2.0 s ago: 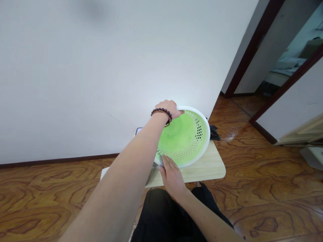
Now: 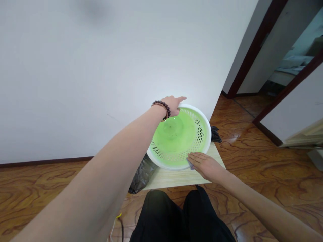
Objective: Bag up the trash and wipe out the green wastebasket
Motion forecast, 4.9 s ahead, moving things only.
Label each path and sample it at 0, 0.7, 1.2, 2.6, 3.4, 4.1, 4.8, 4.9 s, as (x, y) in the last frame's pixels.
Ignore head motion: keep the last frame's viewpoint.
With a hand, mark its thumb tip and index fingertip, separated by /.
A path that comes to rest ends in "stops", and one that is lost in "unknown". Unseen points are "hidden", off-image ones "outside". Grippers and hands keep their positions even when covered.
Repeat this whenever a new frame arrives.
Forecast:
green wastebasket with white rim: (178, 136) (178, 136) (181, 136) (181, 136) (180, 136) (180, 135) (187, 133) (184, 135)
small gray wiping cloth: (191, 165) (173, 170) (173, 167) (167, 171) (171, 171) (169, 169) (181, 165) (170, 164)
left hand: (180, 111)/(185, 98) (177, 110)/(178, 109) (177, 111)/(178, 108) (175, 112)/(175, 108) (174, 112)/(172, 108) (173, 112)/(171, 107) (179, 110)/(179, 105) (180, 110)/(180, 106)
right hand: (194, 169)/(188, 159) (176, 171)/(173, 161) (173, 171)/(173, 160) (171, 174)/(169, 164) (177, 174)/(172, 164) (174, 171)/(171, 162) (184, 168)/(181, 160) (174, 167)/(171, 159)

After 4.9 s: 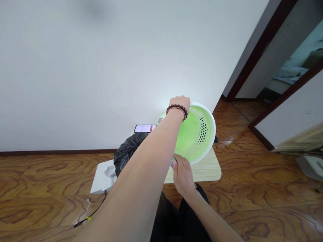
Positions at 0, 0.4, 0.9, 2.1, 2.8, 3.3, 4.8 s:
green wastebasket with white rim: (188, 133) (184, 135) (184, 139) (184, 136) (183, 134) (186, 134) (187, 134)
small gray wiping cloth: (173, 161) (176, 166) (176, 169) (176, 166) (179, 164) (177, 165) (165, 163)
left hand: (186, 109)/(186, 105) (186, 110)/(183, 107) (180, 114)/(181, 106) (180, 114)/(180, 110) stops
right hand: (177, 164)/(174, 156) (176, 169)/(175, 160) (181, 166)/(177, 164) (176, 169)/(177, 160) (179, 169)/(179, 158) (178, 169)/(177, 159) (169, 165)/(169, 155)

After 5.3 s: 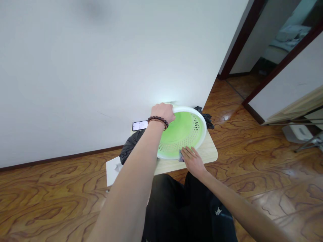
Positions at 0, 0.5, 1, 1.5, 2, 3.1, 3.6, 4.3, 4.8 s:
green wastebasket with white rim: (179, 131) (179, 131) (176, 132) (175, 142) (186, 143) (175, 154) (168, 151) (170, 155) (168, 153)
small gray wiping cloth: (181, 156) (184, 153) (188, 153) (201, 160) (219, 168) (197, 178) (200, 172) (206, 162) (205, 166)
left hand: (171, 113)/(170, 111) (174, 113)/(172, 111) (160, 134)/(154, 122) (176, 170)/(172, 163) (193, 182)/(181, 167) (178, 196)/(170, 183) (177, 188)/(169, 179) (177, 196)/(166, 185) (175, 194)/(165, 183)
right hand: (183, 158)/(180, 150) (170, 162)/(171, 150) (176, 162)/(171, 154) (189, 181)/(184, 168) (217, 164)/(213, 152) (200, 197)/(192, 177) (209, 178)/(214, 162) (205, 167)/(204, 156) (206, 169)/(202, 160)

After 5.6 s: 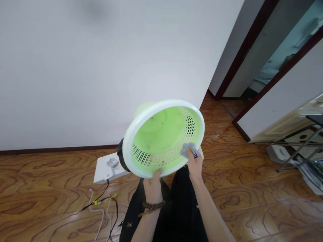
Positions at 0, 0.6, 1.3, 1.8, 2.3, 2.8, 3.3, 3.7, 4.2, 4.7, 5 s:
green wastebasket with white rim: (163, 137) (165, 130) (169, 128) (170, 131) (172, 130) (170, 132) (168, 126) stops
small gray wiping cloth: (189, 150) (181, 149) (182, 153) (188, 149) (184, 153) (192, 148) (193, 143) (192, 144) (189, 147) (182, 150) (183, 149)
left hand: (161, 168)/(155, 161) (158, 157)/(154, 152) (159, 155)/(155, 147) (157, 157)/(150, 148) (161, 157)/(154, 147) (163, 161)/(158, 150) (164, 159)/(158, 149) (164, 158)/(159, 149) (166, 159)/(161, 150) (165, 159)/(159, 150) (165, 158)/(159, 149)
right hand: (189, 150)/(189, 147) (181, 149)/(183, 144) (182, 152)/(184, 147) (186, 150)/(187, 146) (186, 152)/(189, 146) (190, 149)/(194, 143) (191, 145)/(191, 140) (190, 145)/(189, 141) (188, 148)/(188, 144) (183, 149)/(184, 145) (184, 149)/(187, 145)

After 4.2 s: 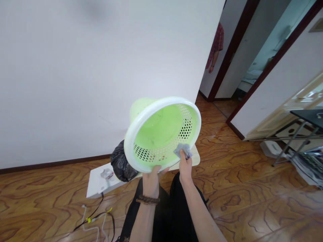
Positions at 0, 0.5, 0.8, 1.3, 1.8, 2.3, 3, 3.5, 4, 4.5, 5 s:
small gray wiping cloth: (183, 151) (176, 154) (178, 153) (175, 153) (178, 153) (179, 152) (180, 151) (177, 154) (172, 158) (173, 159) (179, 154)
left hand: (160, 165)/(155, 156) (159, 165)/(153, 156) (158, 164)/(153, 155) (159, 164)/(151, 155) (159, 165)/(149, 154) (161, 165)/(153, 156) (160, 168)/(159, 165) stops
right hand: (182, 152)/(182, 147) (177, 153)/(178, 149) (178, 153)/(181, 149) (178, 151)/(180, 146) (179, 153)/(180, 148) (179, 154)/(178, 149) (179, 153)/(180, 149) (178, 154)/(179, 149) (175, 157)/(176, 152) (176, 158)/(178, 153) (178, 157)/(182, 151)

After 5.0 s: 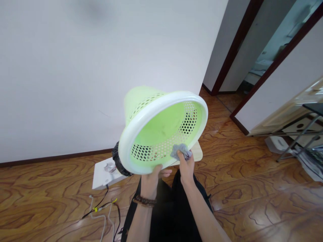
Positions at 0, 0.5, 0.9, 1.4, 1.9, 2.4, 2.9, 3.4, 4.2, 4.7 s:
green wastebasket with white rim: (161, 128) (168, 135) (170, 137) (173, 137) (173, 136) (167, 131) (159, 133) (162, 132) (157, 135) (159, 135)
small gray wiping cloth: (181, 151) (184, 157) (178, 162) (181, 160) (180, 161) (179, 156) (173, 159) (177, 155) (175, 154) (181, 152)
left hand: (163, 165)/(162, 164) (165, 165)/(163, 163) (161, 167)/(162, 166) (164, 167)/(165, 165) (165, 167)/(165, 166) (162, 166)/(162, 164) (159, 167)/(157, 163) (160, 167)/(158, 164) (159, 166)/(157, 163) (160, 165)/(156, 161)
right hand: (179, 154)/(183, 148) (184, 157)/(185, 151) (180, 160)/(182, 154) (179, 162)/(181, 156) (181, 162)/(183, 156) (179, 158)/(181, 151) (176, 157)/(178, 151) (178, 157)/(180, 150) (176, 154)/(179, 148) (180, 153)/(182, 148)

